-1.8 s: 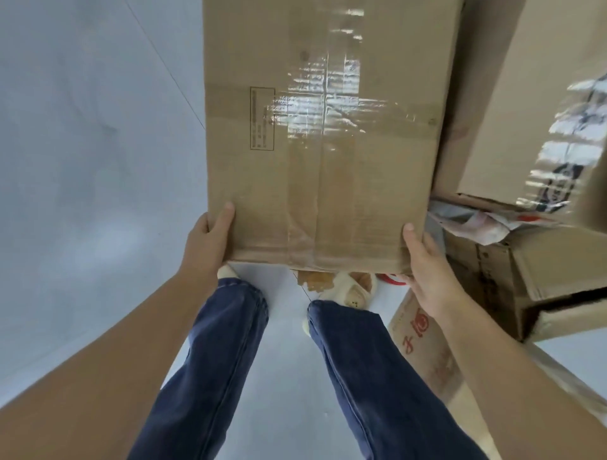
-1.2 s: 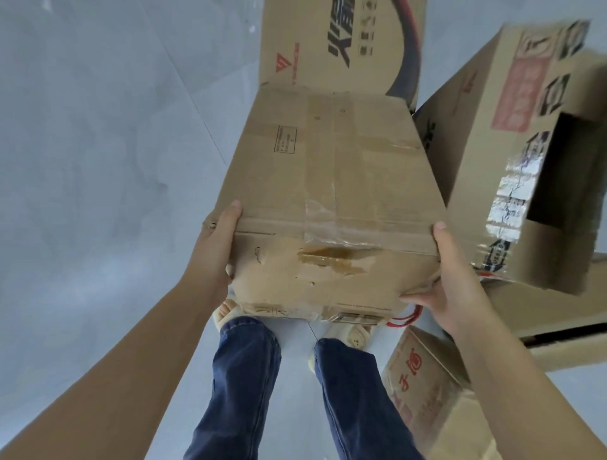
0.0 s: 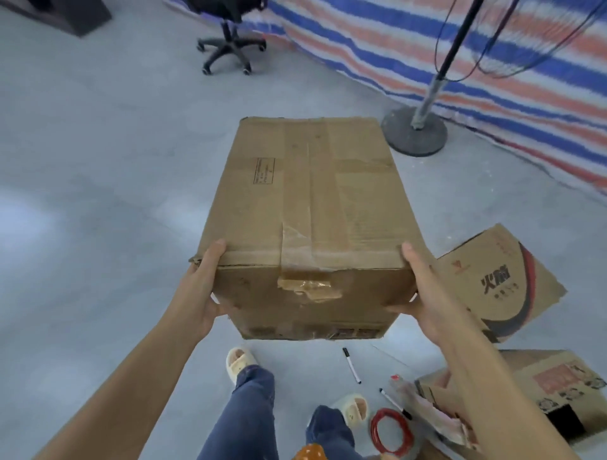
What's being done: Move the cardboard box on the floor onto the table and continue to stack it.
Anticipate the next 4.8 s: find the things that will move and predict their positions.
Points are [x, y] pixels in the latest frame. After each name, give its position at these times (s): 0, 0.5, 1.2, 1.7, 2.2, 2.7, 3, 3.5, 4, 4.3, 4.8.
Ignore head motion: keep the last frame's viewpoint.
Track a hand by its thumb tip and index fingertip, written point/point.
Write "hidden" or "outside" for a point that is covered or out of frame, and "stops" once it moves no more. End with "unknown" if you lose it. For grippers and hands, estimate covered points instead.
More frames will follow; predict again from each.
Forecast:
plain brown box with clear tape: [313, 228] [97, 191] [47, 64] [8, 46] outside outside outside outside outside outside outside
left hand: [223, 242]/[223, 246] outside/[10, 230] outside outside outside outside outside outside outside outside outside
right hand: [402, 243]/[393, 242] [166, 159]/[176, 159] [92, 16]/[100, 26] outside/[45, 9] outside outside outside outside outside outside outside

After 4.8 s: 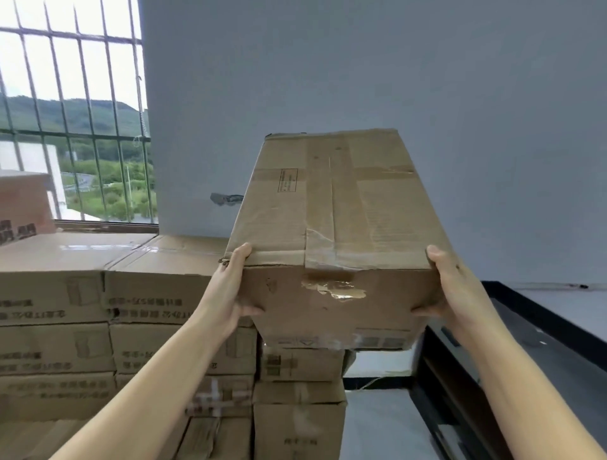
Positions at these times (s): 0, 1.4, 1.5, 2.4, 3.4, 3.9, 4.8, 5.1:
plain brown box with clear tape: [337, 242] [307, 244] [306, 240] hidden hidden hidden hidden hidden
left hand: [250, 244]/[253, 247] [260, 230]/[259, 226] [259, 233]/[261, 225] outside unknown
right hand: [429, 245]/[425, 242] [350, 236]/[355, 233] [350, 239]/[354, 234] outside unknown

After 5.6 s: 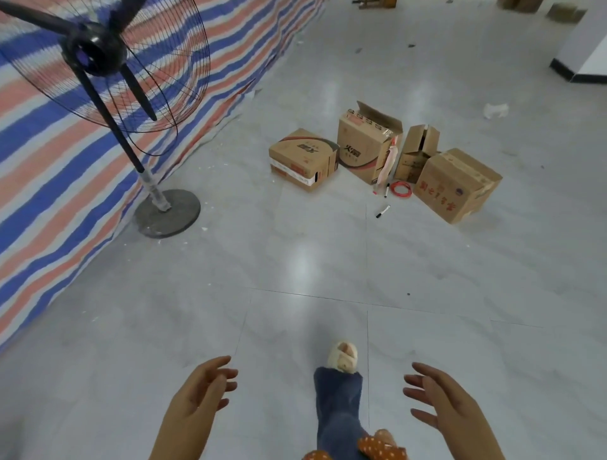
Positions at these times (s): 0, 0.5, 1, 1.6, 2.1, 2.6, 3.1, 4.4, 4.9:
cardboard box with red and black arc print: [303, 158] [303, 158] [303, 158] [303, 158] [303, 158] [305, 158] [309, 137] [315, 120] [371, 171]
left hand: [219, 380]/[234, 365] [287, 176]/[296, 169] [290, 95]/[294, 93] [301, 86]/[303, 84] [310, 128]/[311, 131] [303, 166]/[305, 170] [288, 131]/[289, 137] [364, 106]/[365, 125] [453, 156]/[452, 180]
right hand: [424, 378]/[410, 369] [411, 169]/[401, 165] [383, 94]/[377, 94] [364, 71]/[361, 73] [343, 111]/[342, 115] [333, 145]/[332, 147] [327, 109]/[325, 113] [294, 69]/[295, 70] [328, 114]/[334, 118]

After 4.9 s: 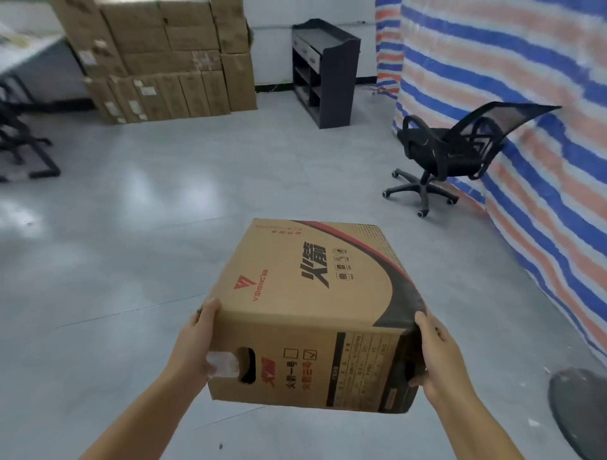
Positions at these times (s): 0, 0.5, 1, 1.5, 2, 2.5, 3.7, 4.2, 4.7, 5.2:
cardboard box with red and black arc print: [315, 313] [280, 222] [251, 145] [206, 105] [191, 79] [183, 57] outside outside outside outside
left hand: [213, 299]/[210, 308] [202, 212]/[202, 226] [190, 146]/[193, 158] [150, 101]/[153, 112] [144, 75]/[149, 84] [146, 56]/[149, 61] outside/[118, 2] outside outside outside
right hand: [418, 311]/[406, 318] [343, 193]/[337, 198] [296, 113]/[292, 117] [242, 81]/[242, 87] [221, 59]/[219, 64] [209, 39]/[208, 42] outside outside outside outside

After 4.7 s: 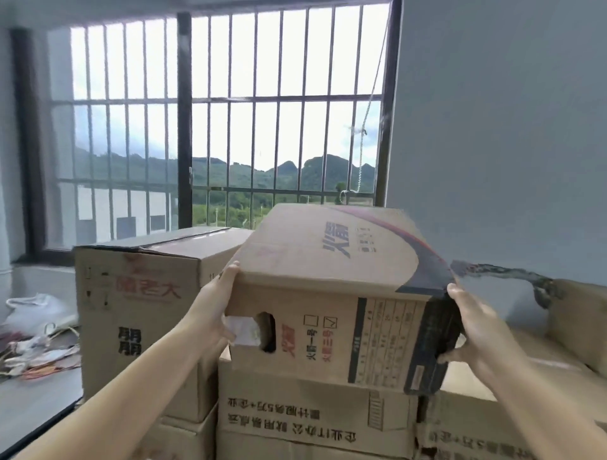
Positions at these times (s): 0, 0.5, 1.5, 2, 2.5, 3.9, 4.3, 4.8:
cardboard box with red and black arc print: [340, 296] [303, 295] [285, 290] [285, 290] hidden hidden hidden hidden
left hand: [235, 260]/[241, 265] [241, 267]/[234, 269] [237, 289]/[244, 270] [208, 381]/[230, 369] outside unknown
right hand: [450, 282]/[434, 288] [360, 282]/[359, 274] [339, 291]/[340, 274] outside unknown

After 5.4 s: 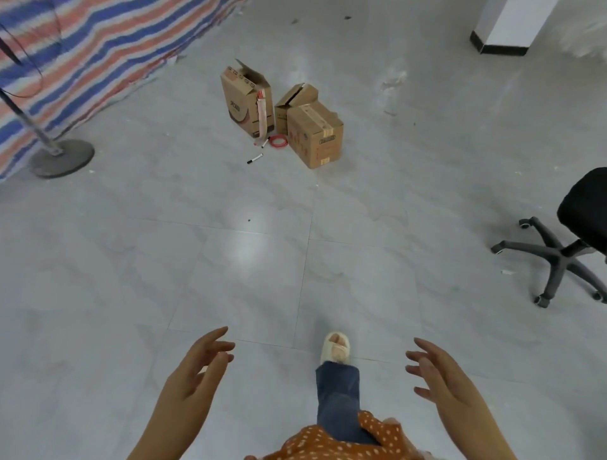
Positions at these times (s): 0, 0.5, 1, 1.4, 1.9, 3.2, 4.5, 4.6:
small box with red-lettered tape: [315, 135] [315, 135] [315, 135] [315, 135] [315, 135] [316, 108] [299, 110] [304, 122]
left hand: [228, 357]/[232, 329] [261, 136]/[262, 134] [265, 56]/[266, 64] [283, 37]/[284, 41] [306, 67]/[306, 70] [300, 88]/[300, 92] [332, 78]/[330, 89] [343, 90]/[341, 101]
right hand: [421, 364]/[406, 340] [389, 143]/[384, 133] [350, 55]/[355, 75] [360, 56]/[359, 59] [361, 59]/[358, 62] [332, 76]/[329, 79] [303, 50]/[294, 54] [304, 61]/[296, 65]

